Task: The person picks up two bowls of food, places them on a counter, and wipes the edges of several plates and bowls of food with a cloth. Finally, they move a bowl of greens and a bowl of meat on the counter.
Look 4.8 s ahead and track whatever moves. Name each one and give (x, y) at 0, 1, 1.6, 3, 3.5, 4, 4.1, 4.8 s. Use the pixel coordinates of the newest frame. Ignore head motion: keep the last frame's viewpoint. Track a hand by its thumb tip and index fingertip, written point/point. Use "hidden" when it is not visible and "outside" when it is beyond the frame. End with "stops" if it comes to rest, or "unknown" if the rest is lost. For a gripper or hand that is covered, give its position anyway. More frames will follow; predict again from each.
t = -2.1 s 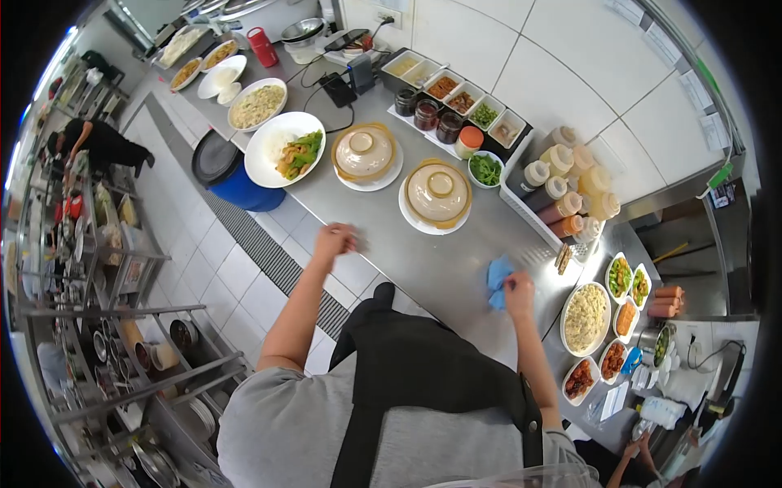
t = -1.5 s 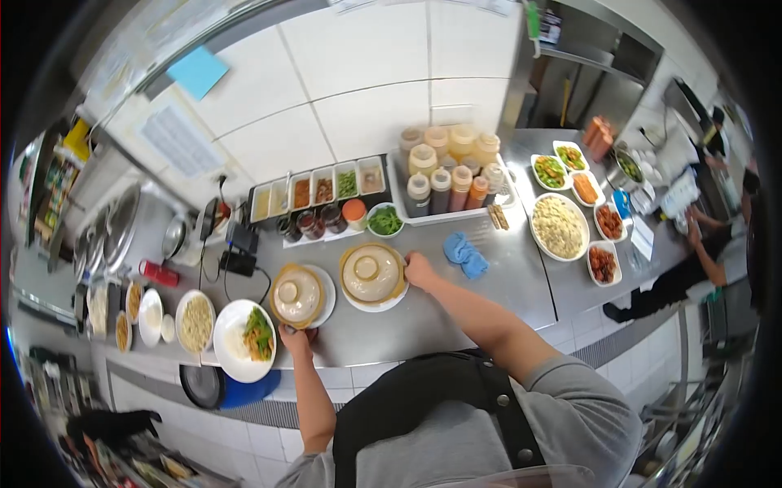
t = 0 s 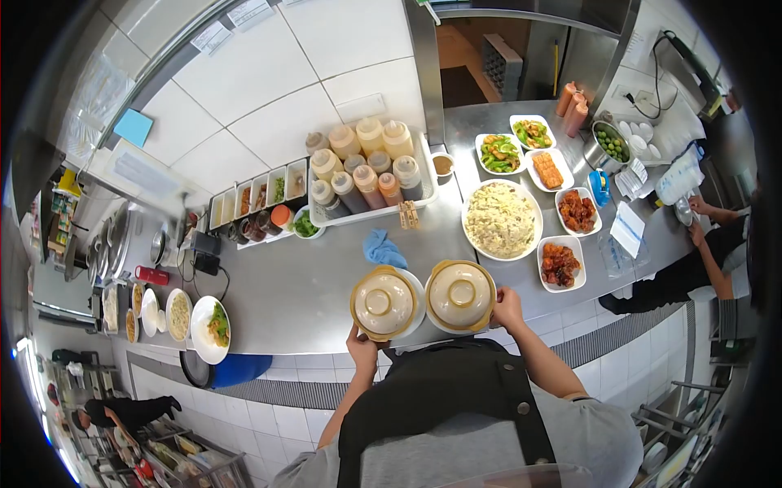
blue cloth: (384, 250) (384, 250) (384, 250) (314, 255) (284, 260) (325, 312) (325, 345) (303, 338)
lidded clay pot on a plate: (384, 304) (406, 255) (407, 245) stops
lidded clay pot on a plate: (461, 295) (474, 285) stops
left hand: (377, 334)/(362, 318) (429, 301)/(403, 287) (414, 324)/(410, 313) (258, 399)/(261, 398) (209, 392)/(212, 391) (133, 347)/(139, 346) stops
right hand: (490, 298)/(497, 298) (503, 290)/(507, 277) (446, 278)/(444, 263) (316, 255)/(317, 255) (281, 264)/(281, 255) (303, 330)/(308, 319) (295, 356)/(301, 345) (271, 347)/(274, 337)

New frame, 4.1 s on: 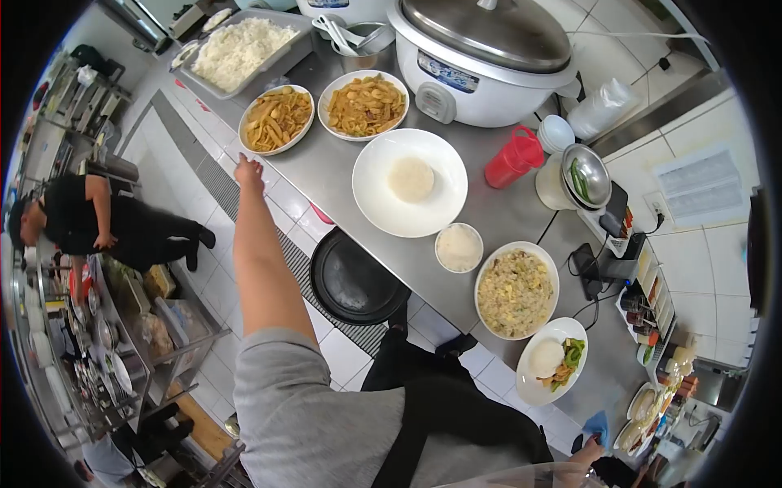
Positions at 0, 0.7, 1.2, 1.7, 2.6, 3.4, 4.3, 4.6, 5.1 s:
blue cloth: (595, 429) (595, 421) (588, 432) (612, 406) (614, 385) (607, 409) (603, 408) (602, 406) (598, 405)
white bowl of yellow curry: (276, 120) (281, 131) (297, 177) (593, 376) (614, 382) (612, 382) (610, 384) (617, 383) (617, 374)
left hand: (239, 152)/(248, 156) (260, 164)/(266, 160) (266, 223)/(270, 211) (560, 398)/(562, 378) (597, 391)/(590, 392) (591, 399)/(590, 397) (590, 395)/(588, 390) (589, 402)/(584, 398) (600, 378)/(595, 378)
right hand: (603, 442)/(604, 433) (607, 435)/(607, 426) (596, 439)/(599, 435) (624, 417)/(628, 410) (626, 372)/(627, 370) (605, 406)/(606, 406) (604, 412)/(609, 407) (617, 400)/(619, 395) (605, 406)/(610, 402)

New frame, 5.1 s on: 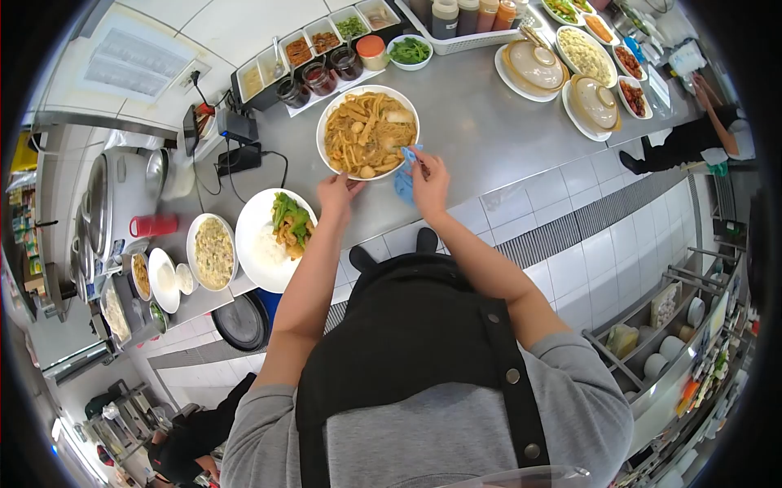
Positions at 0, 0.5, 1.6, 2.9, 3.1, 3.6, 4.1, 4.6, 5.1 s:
blue cloth: (406, 174) (392, 192) (333, 209) (336, 214) (339, 213) hidden hidden hidden hidden
steel bowl full of green beans: (159, 317) (159, 317) (154, 321) (134, 184) (146, 172) (119, 197) (138, 247) (147, 178) (156, 175)
nearly empty steel bowl: (156, 172) (156, 172) (156, 172) (156, 172) (156, 172) (156, 172) (155, 175) (95, 189) (121, 192)
left hand: (345, 170)/(352, 173) (392, 203)/(388, 192) (144, 307)/(147, 305) (122, 208)/(122, 208) (132, 193)/(133, 195) (106, 222)/(107, 220) (124, 264)/(125, 260) (139, 201)/(140, 205) (143, 214)/(140, 213)
right hand: (414, 163)/(412, 151) (402, 192)/(399, 179) (337, 226)/(326, 202) (339, 233)/(333, 207) (341, 233)/(337, 207) (208, 200)/(207, 186) (159, 161)/(165, 152) (102, 179)/(96, 176) (127, 181)/(122, 182)

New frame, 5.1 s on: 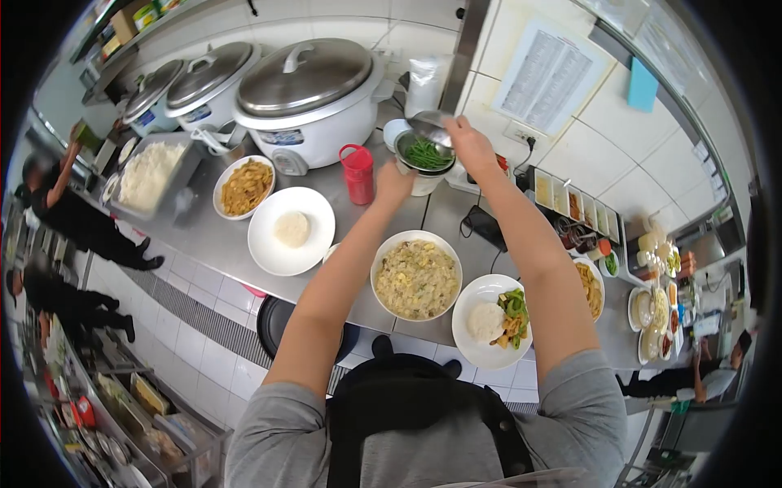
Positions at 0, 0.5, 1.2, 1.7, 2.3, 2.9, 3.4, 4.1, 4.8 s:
white bowl of yellow curry: (589, 289) (589, 289) (589, 289) (589, 289) (589, 289) (589, 289) (589, 289) (589, 289) (600, 302)
white bowl of yellow curry: (246, 187) (246, 187) (246, 187) (246, 187) (246, 187) (246, 187) (245, 187) (226, 194) (365, 271)
nearly empty steel bowl: (431, 128) (380, 224) (192, 465) outside outside outside hidden hidden hidden
left hand: (413, 171)/(397, 162) (356, 327)/(351, 314) (200, 486)/(200, 486) outside (248, 429)/(258, 429) (243, 330)/(247, 329) (233, 215)/(239, 210) (217, 218)/(224, 217) (361, 330)/(349, 312)
right hand: (460, 138)/(453, 128) (419, 229)/(413, 217) (266, 416)/(264, 409) (335, 374)/(337, 374) (343, 414)/(347, 405) (471, 455)/(473, 454) (490, 443)/(488, 443) (578, 336)/(578, 337) (607, 325)/(600, 328)

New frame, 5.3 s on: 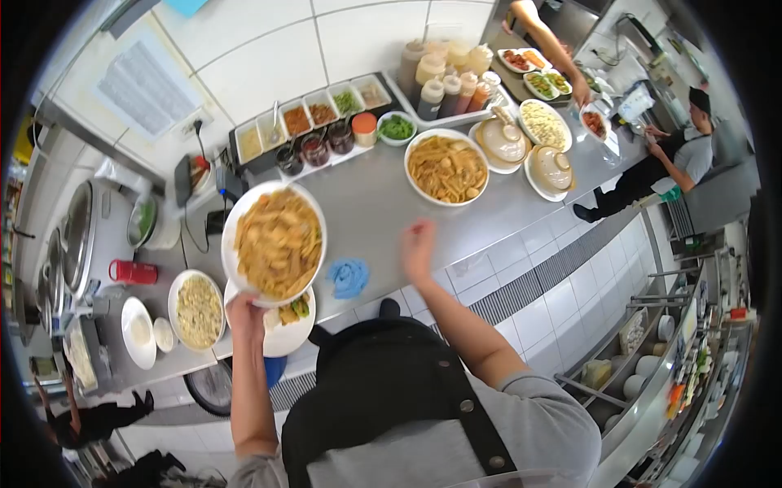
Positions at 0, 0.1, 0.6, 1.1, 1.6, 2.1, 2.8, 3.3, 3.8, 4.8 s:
blue cloth: (348, 277) (344, 277) (441, 231) (413, 217) (370, 208) (400, 235) (355, 191) (397, 228) (388, 260) (377, 255)
white bowl of yellow curry: (276, 243) (291, 229) (364, 243) (379, 258) (377, 255) (349, 230) (350, 233) (349, 233) (354, 219) (353, 211)
left hand: (252, 294)/(257, 286) (264, 279)/(269, 273) (315, 255)/(319, 254) (337, 242)/(343, 241) (338, 235)/(341, 236) (308, 221)/(310, 223) (324, 196)/(325, 194) (306, 212)/(304, 215) (328, 248)/(335, 256) (310, 228)/(309, 231)
right hand: (407, 232)/(415, 223) (353, 284)/(350, 268) (451, 228)/(453, 228) (372, 207)/(373, 203) (369, 211)/(372, 206) (398, 225)/(404, 222) (352, 188)/(349, 182) (394, 218)/(394, 226) (396, 243)/(387, 252) (381, 245)/(390, 243)

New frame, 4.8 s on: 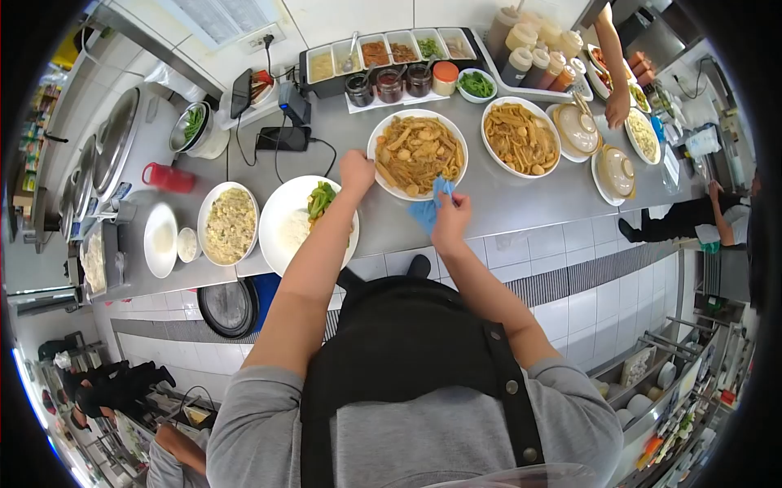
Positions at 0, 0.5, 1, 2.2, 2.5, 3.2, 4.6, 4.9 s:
blue cloth: (430, 205) (399, 209) (441, 214) hidden hidden hidden hidden hidden
steel bowl full of green beans: (191, 127) (191, 127) (191, 127) (173, 195) (190, 177) (188, 128) (188, 128) hidden
steel bowl of fried meat: hidden hidden hidden (188, 129) (186, 120) (188, 170) (133, 275) (132, 276)
left hand: (370, 160)/(368, 163) (380, 177)/(374, 179) (342, 177)/(340, 174) (159, 213)/(155, 209) (175, 194)/(171, 191) (172, 202)/(185, 189) (138, 286)/(137, 293) (136, 287)/(135, 293)
right hand: (440, 194)/(450, 195) (409, 207)/(416, 201) (433, 239)/(433, 228) (195, 134)/(206, 137) (194, 119)/(199, 123) (205, 161)/(209, 159) (108, 210)/(110, 207) (93, 207)/(95, 205)

